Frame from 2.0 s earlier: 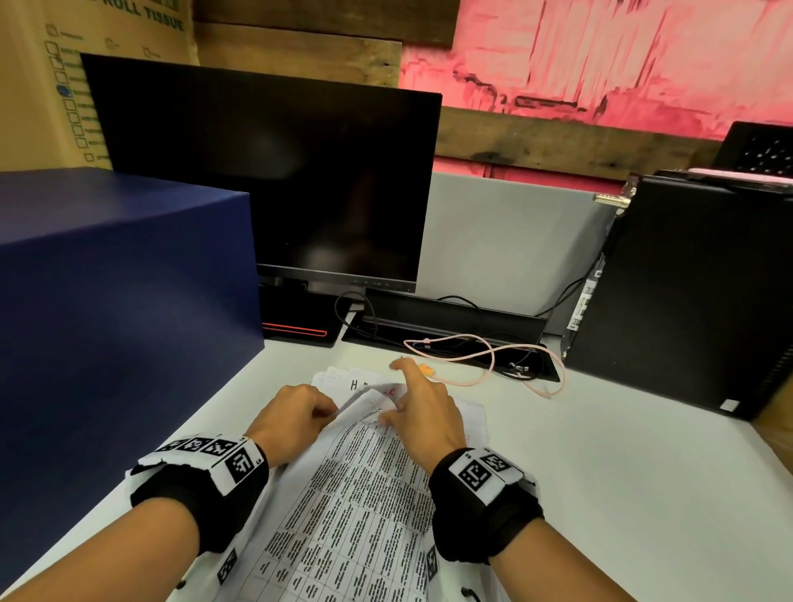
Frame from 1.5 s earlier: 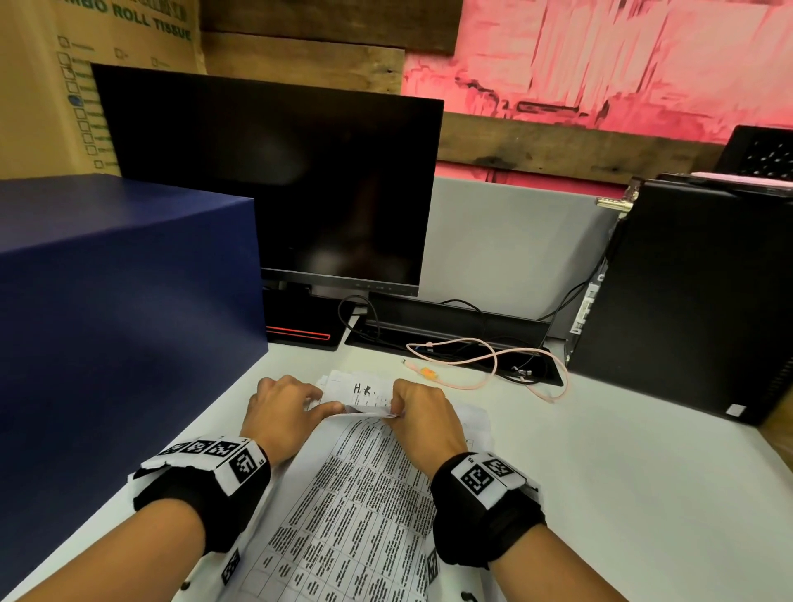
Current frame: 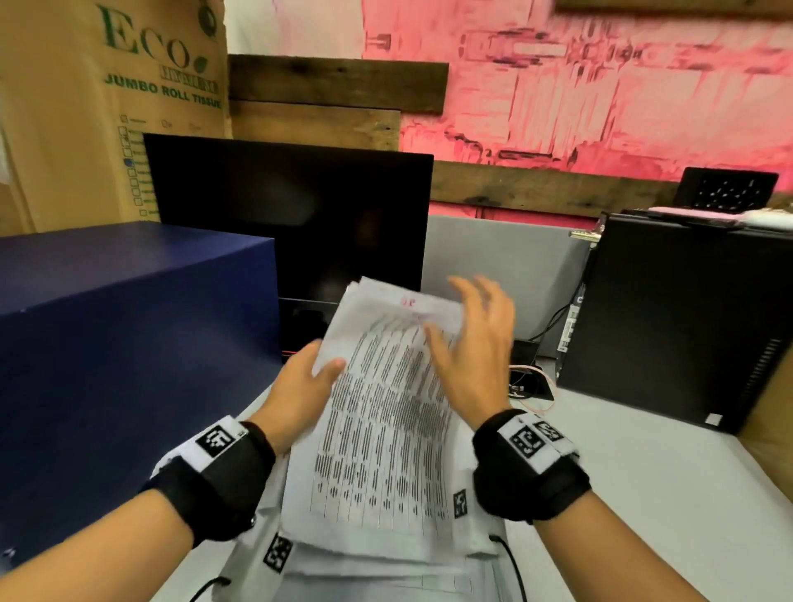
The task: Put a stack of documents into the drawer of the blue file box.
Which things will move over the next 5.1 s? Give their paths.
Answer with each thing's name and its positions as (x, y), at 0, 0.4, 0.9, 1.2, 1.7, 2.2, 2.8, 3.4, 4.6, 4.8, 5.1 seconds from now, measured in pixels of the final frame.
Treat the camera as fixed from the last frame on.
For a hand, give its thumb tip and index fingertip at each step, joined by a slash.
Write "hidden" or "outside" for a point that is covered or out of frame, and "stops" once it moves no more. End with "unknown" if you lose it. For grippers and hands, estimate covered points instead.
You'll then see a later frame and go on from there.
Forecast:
stack of printed sheets with small red heading: (382, 416) (407, 350) (396, 386) (391, 391) (382, 394) (219, 361) (95, 434) (44, 495) outside outside outside
left hand: (339, 350)/(346, 343) (336, 318)/(342, 298) (323, 333)/(328, 330) (323, 303)/(335, 296) (306, 356)/(313, 342) (6, 323)/(11, 316) outside outside unknown
right hand: (437, 318)/(466, 283) (475, 306)/(489, 303) (474, 346)/(473, 343) (475, 350)/(470, 354) (462, 351)/(460, 364) (325, 324)/(330, 330) (203, 342)/(210, 352) (143, 375)/(156, 389) outside outside outside

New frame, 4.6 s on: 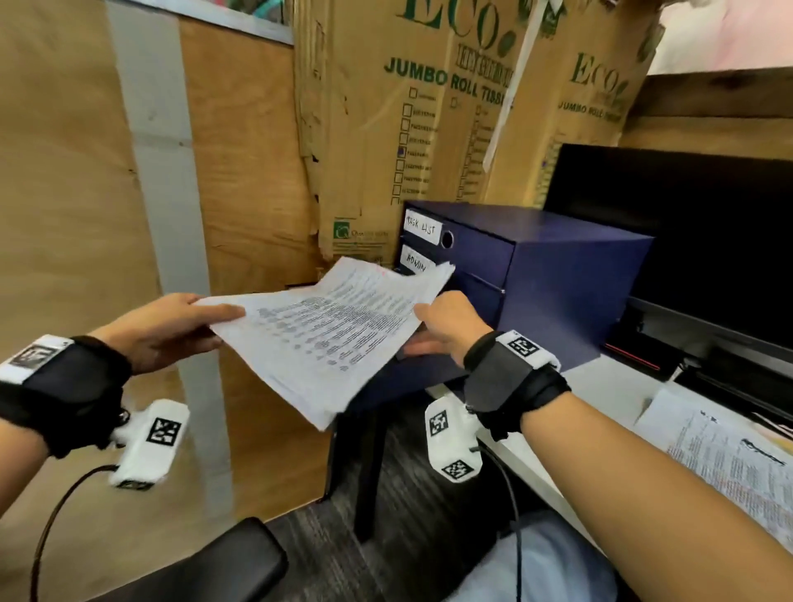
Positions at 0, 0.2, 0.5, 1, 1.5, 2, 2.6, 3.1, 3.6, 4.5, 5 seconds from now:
stack of printed sheets with small red heading: (332, 329) (328, 324) (357, 313) (345, 321) (383, 322) (403, 316) (438, 306) hidden hidden hidden hidden
stack of printed sheets with black H.R. heading: (725, 459) (725, 459) (725, 459) (725, 459) (725, 459) (725, 459) (725, 459) (725, 459) (725, 459) (737, 481) (745, 477)
blue drawer labelled H.R.: (384, 385) (384, 385) (384, 385) (384, 385) (384, 385) (374, 353) (405, 340) (439, 314) (468, 306) hidden hidden
left hand: (246, 307)/(248, 307) (238, 282)/(241, 281) (286, 254)/(275, 268) (262, 286)/(274, 292) (340, 301)/(348, 309) (304, 292)/(302, 300) (357, 329)/(366, 317) (425, 310)/(416, 278) (680, 334)/(721, 327) (694, 436)/(705, 428) (690, 409)/(686, 423)
right hand: (415, 310)/(410, 313) (413, 328)/(409, 330) (433, 331)/(422, 334) (434, 310)/(429, 346) (433, 310)/(427, 322) (362, 341)/(369, 371) (474, 307)/(462, 339) (643, 381)/(635, 400) outside (729, 458)/(748, 422) (711, 425)/(714, 422)

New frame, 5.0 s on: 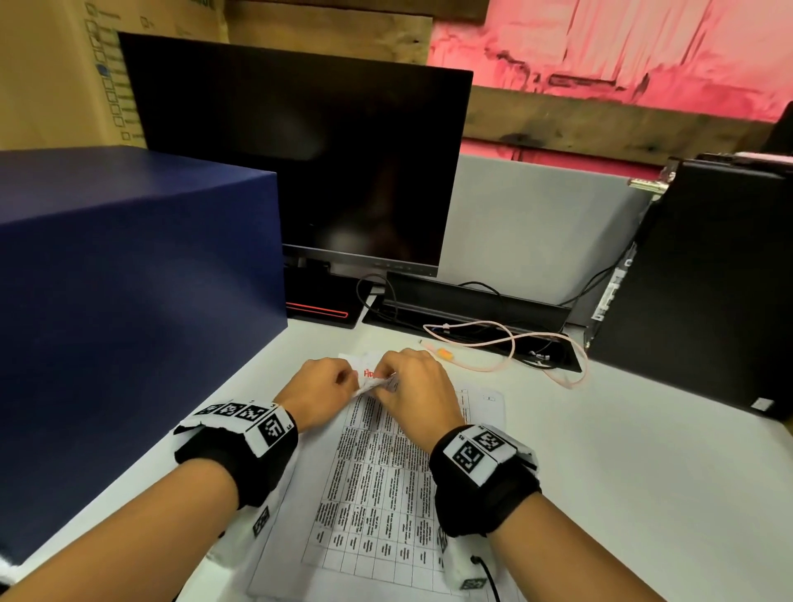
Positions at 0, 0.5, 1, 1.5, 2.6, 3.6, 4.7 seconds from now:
stack of printed sheets with black H.R. heading: (372, 484) (372, 482) (374, 480) (390, 382) outside outside hidden
left hand: (356, 371)/(351, 394) (388, 370)/(386, 378) (358, 369)/(358, 377) (322, 281)/(339, 265) outside outside unknown
right hand: (371, 385)/(374, 379) (393, 368)/(386, 368) (393, 392)/(411, 342) (455, 337)/(472, 317) (90, 394)/(64, 371) (127, 348)/(116, 359) outside

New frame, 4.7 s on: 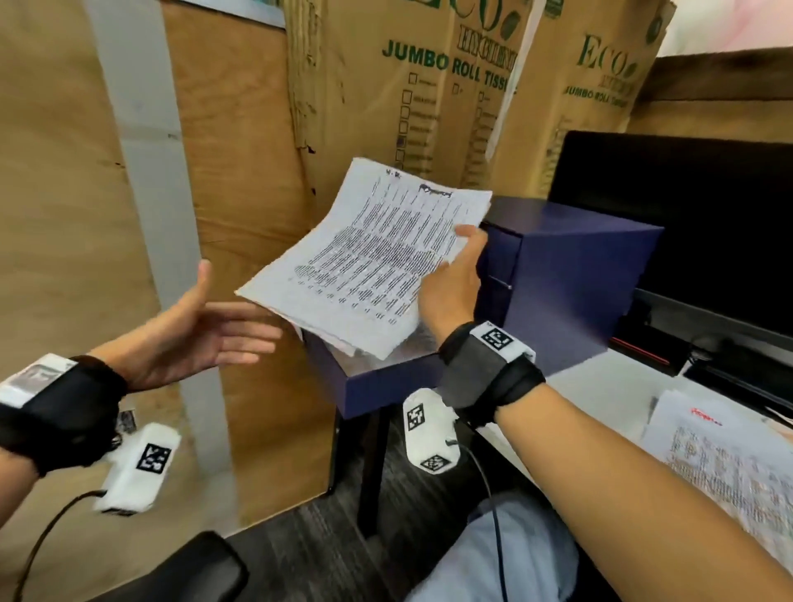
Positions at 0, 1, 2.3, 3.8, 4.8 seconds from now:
stack of printed sheets with black H.R. heading: (372, 258) (396, 317) hidden hidden hidden
stack of printed sheets with red ADMIN heading: (725, 465) (725, 465) (725, 465) (725, 465) (792, 468)
blue drawer labelled H.R.: (365, 372) (365, 372) (462, 306) hidden hidden
left hand: (222, 268)/(270, 318) (359, 312)/(351, 315) (419, 326)/(436, 321) (686, 372)/(700, 368) (727, 425)/(721, 404)
right hand: (444, 276)/(446, 235) (446, 307)/(449, 325) (600, 305)/(596, 263) (764, 398)/(755, 369) (713, 443)/(713, 413)

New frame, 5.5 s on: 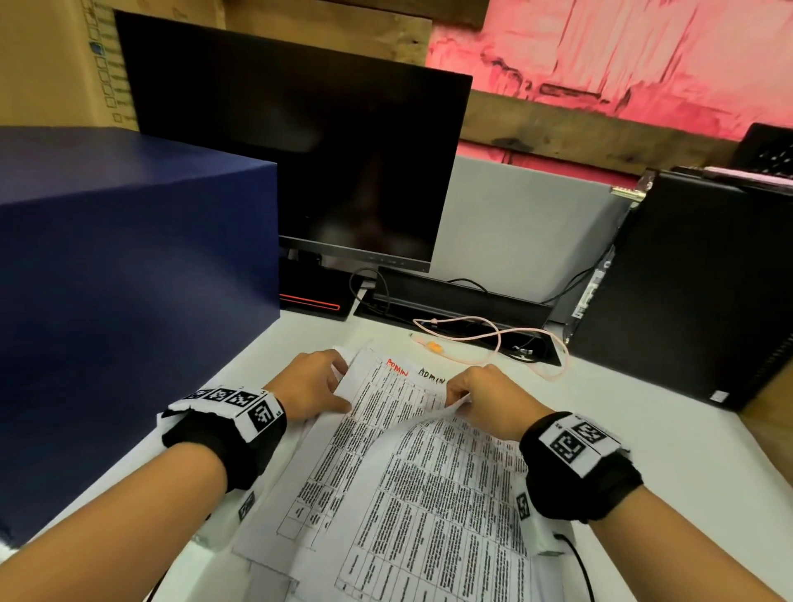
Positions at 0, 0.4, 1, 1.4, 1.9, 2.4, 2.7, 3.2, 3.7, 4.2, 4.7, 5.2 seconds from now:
stack of printed sheets with red ADMIN heading: (403, 484) (387, 487) (377, 494) (377, 494) (377, 483) (380, 487) (414, 485) (407, 485) (418, 492) (427, 460) (416, 331) (361, 362)
left hand: (351, 407)/(347, 381) (352, 419)/(343, 407) (331, 394)/(347, 388) (353, 387)/(348, 392) (348, 394)/(357, 386) (361, 381)/(360, 386) (366, 393)/(360, 392) (364, 414)/(361, 414) (372, 408)/(362, 412) (410, 360)/(408, 346) (351, 274)/(357, 255) (256, 291)/(267, 292)
right hand: (458, 409)/(448, 418) (440, 408)/(438, 396) (404, 402)/(395, 393) (408, 396)/(394, 398) (382, 400)/(388, 381) (386, 394)/(373, 395) (455, 391)/(428, 385) (410, 388)/(398, 381) (440, 389)/(426, 370) (443, 305)/(439, 299) (484, 311)/(486, 287) (451, 329)/(441, 321)

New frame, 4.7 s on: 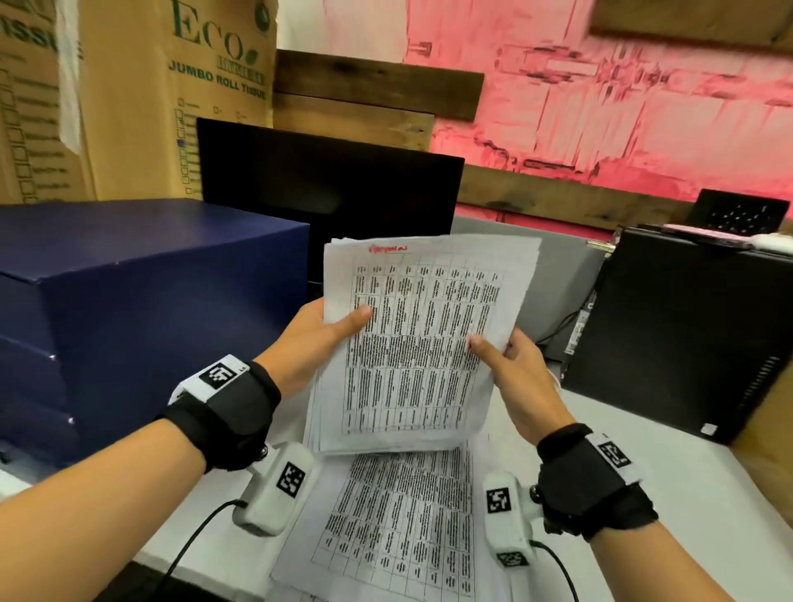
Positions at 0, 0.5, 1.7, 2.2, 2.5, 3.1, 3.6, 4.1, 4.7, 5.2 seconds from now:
stack of printed sheets with red ADMIN heading: (415, 345) (381, 363) (197, 389) (127, 387) (58, 346) outside outside outside stops
blue drawer labelled ADMIN: (30, 372) (30, 372) (30, 372) outside outside hidden hidden hidden outside outside
left hand: (369, 306)/(374, 293) (300, 318)/(306, 319) outside outside/(3, 336) outside unknown
right hand: (472, 337)/(475, 319) (447, 352)/(438, 345) (280, 355)/(267, 356) (232, 351)/(215, 354) (185, 309)/(169, 304) outside outside outside outside (24, 363)/(14, 282)

